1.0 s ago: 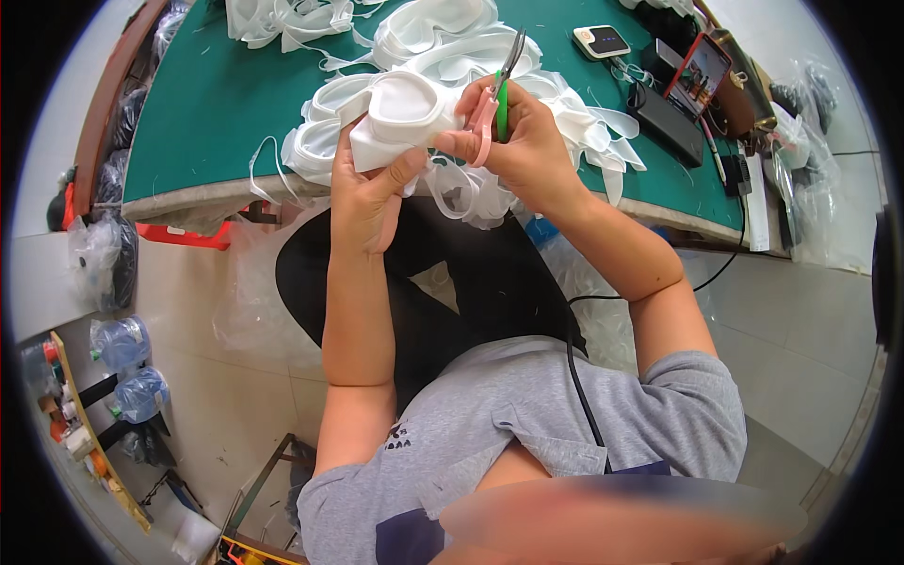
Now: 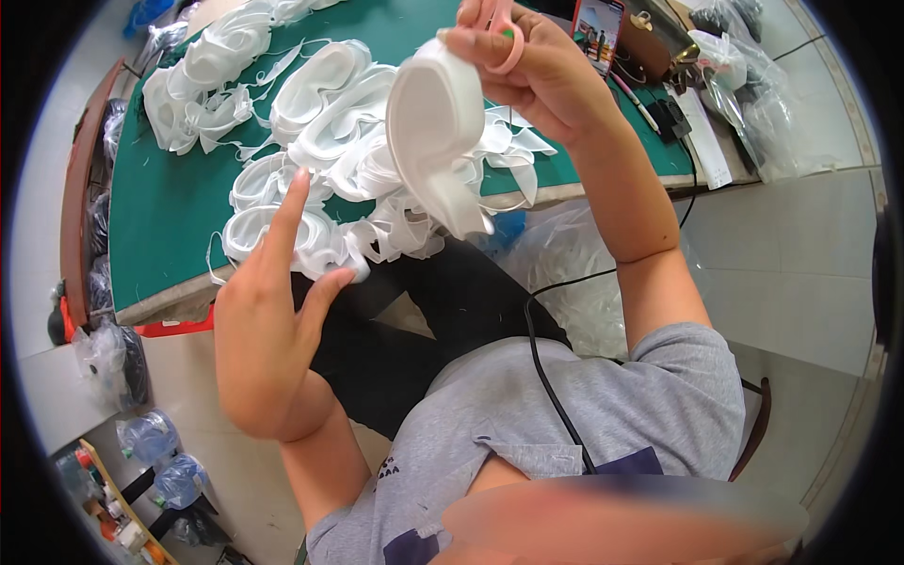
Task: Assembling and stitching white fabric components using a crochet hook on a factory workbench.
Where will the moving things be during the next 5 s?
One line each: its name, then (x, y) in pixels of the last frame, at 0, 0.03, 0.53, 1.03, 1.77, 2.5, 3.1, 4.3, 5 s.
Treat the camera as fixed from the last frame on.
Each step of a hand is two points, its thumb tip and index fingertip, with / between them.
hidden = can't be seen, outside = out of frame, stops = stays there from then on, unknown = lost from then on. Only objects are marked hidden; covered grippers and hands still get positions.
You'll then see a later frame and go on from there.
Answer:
white fabric eye mask with strap: (435, 134) (438, 135) (475, 194) (443, 205) (412, 190) (379, 180) (426, 241) (442, 232) (437, 212)
pink-handled scissors: (496, 28) (501, 39) (529, 110) (498, 113) (518, 129) (537, 145) stops
green-handled crochet hook: (507, 32) (507, 42) (535, 98) (504, 92) (524, 142) (461, 223) (492, 239) (521, 173) (530, 165)
left hand: (332, 265)/(297, 172) (341, 279)/(307, 181) (339, 204)/(340, 163) (431, 225)/(439, 187) (375, 200)/(393, 160) (381, 215)/(369, 189) (383, 201)/(431, 195) (420, 222)/(443, 202) (394, 208)/(444, 202)
right hand: (445, 28)/(456, 21) (450, 44)/(458, 33) (492, 122)/(495, 92) (493, 100)/(503, 88) (471, 163)/(463, 172) (426, 208)/(423, 194) (459, 252)/(450, 244) (467, 163)/(466, 182) (468, 142)/(490, 152)

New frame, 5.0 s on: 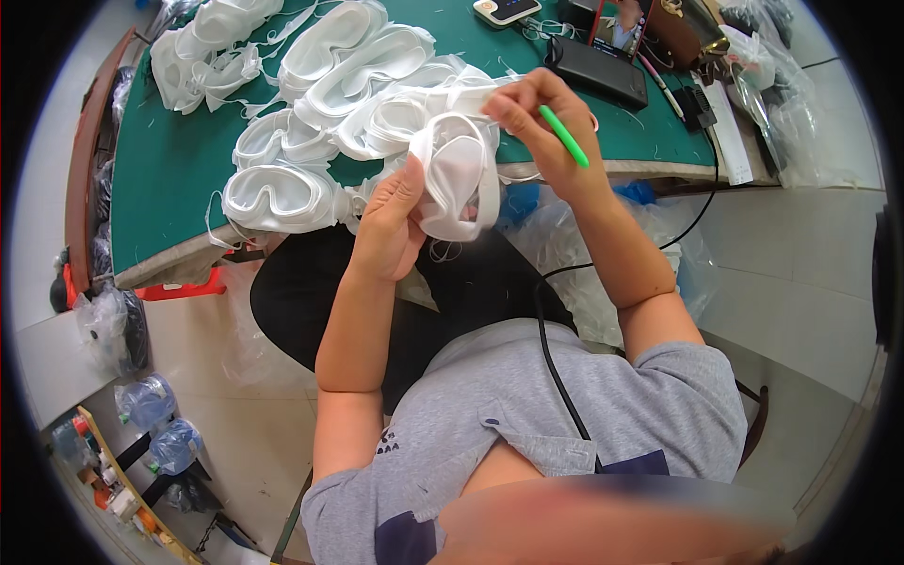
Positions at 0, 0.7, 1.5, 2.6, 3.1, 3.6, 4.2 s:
white fabric eye mask with strap: (456, 172) (408, 183) (407, 148) hidden hidden hidden hidden
green-handled crochet hook: (561, 133) (590, 273) (558, 156) (687, 227) (522, 141) (519, 198) hidden
large pile of white fabric masks: (367, 75) (367, 75) (367, 75) (367, 75) (367, 75) (367, 75) (361, 15)
left hand: (410, 163)/(464, 164) (317, 145)/(357, 118) (360, 173)/(428, 186) (385, 149)/(382, 139) (427, 171)/(407, 143) (411, 205)/(412, 176) (273, 173)/(228, 192)
right hand: (496, 101)/(519, 115) (522, 308)/(569, 276) (509, 146)/(534, 139) (662, 199)/(679, 212) (497, 116)/(498, 105) (482, 176)/(512, 154) outside

